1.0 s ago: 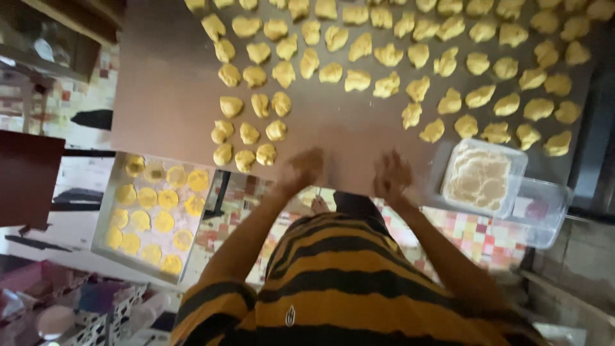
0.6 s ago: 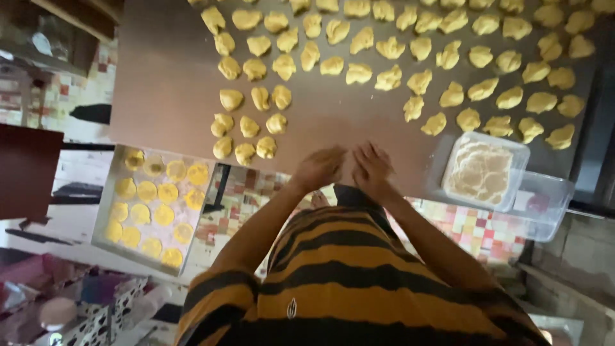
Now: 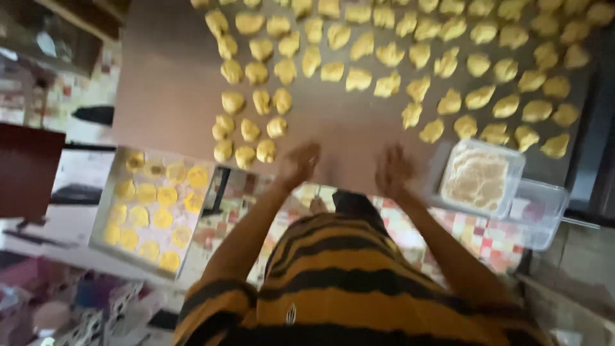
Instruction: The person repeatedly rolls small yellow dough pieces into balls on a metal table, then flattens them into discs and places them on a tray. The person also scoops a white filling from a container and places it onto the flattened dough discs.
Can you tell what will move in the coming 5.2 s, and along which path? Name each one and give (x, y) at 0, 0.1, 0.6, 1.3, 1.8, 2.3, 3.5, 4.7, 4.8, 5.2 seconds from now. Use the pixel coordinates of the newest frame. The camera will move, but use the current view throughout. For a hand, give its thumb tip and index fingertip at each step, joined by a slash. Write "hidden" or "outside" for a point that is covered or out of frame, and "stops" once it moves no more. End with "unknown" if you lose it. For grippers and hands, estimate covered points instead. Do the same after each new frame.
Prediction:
small yellow dough ball: hidden hidden hidden hidden hidden hidden hidden (319, 170) (329, 173) (384, 192)
small yellow dough ball: hidden hidden hidden hidden hidden hidden hidden (390, 176) (401, 183) (432, 209)
left hand: (323, 157)/(325, 145) (342, 164)/(342, 151) (328, 154)/(328, 141) (323, 161)/(327, 145) (338, 172)/(338, 160) (327, 155)/(328, 144) (324, 173)/(331, 145) (310, 172)/(314, 157) (318, 175)/(326, 161) (375, 191)/(384, 169)
right hand: (372, 163)/(371, 147) (352, 162)/(350, 148) (374, 153)/(371, 144) (371, 154)/(373, 139) (361, 168)/(363, 154) (367, 153)/(367, 144) (360, 167)/(356, 154) (397, 180)/(398, 172) (409, 188)/(404, 181) (440, 219)/(438, 200)

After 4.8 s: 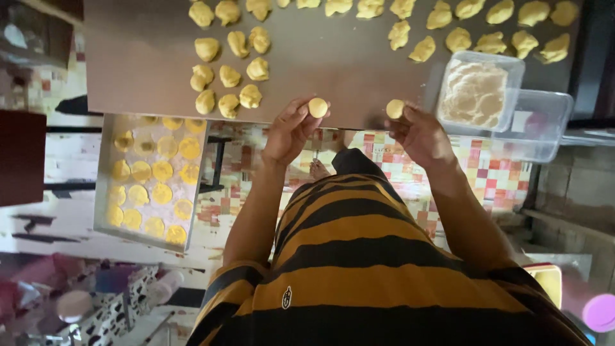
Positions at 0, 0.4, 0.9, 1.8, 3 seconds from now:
small yellow dough ball: (318, 108) (376, 111) (464, 109) hidden hidden
small yellow dough ball: (395, 109) (430, 128) (493, 120) hidden (206, 151)
left hand: (307, 109)/(314, 95) (367, 110)/(374, 86) (458, 110)/(463, 86) (432, 90)/(429, 90) (192, 152)/(190, 142)
right hand: (404, 112)/(399, 106) (439, 137)/(436, 118) (492, 125)/(501, 113) (476, 72)/(485, 59) (209, 149)/(204, 148)

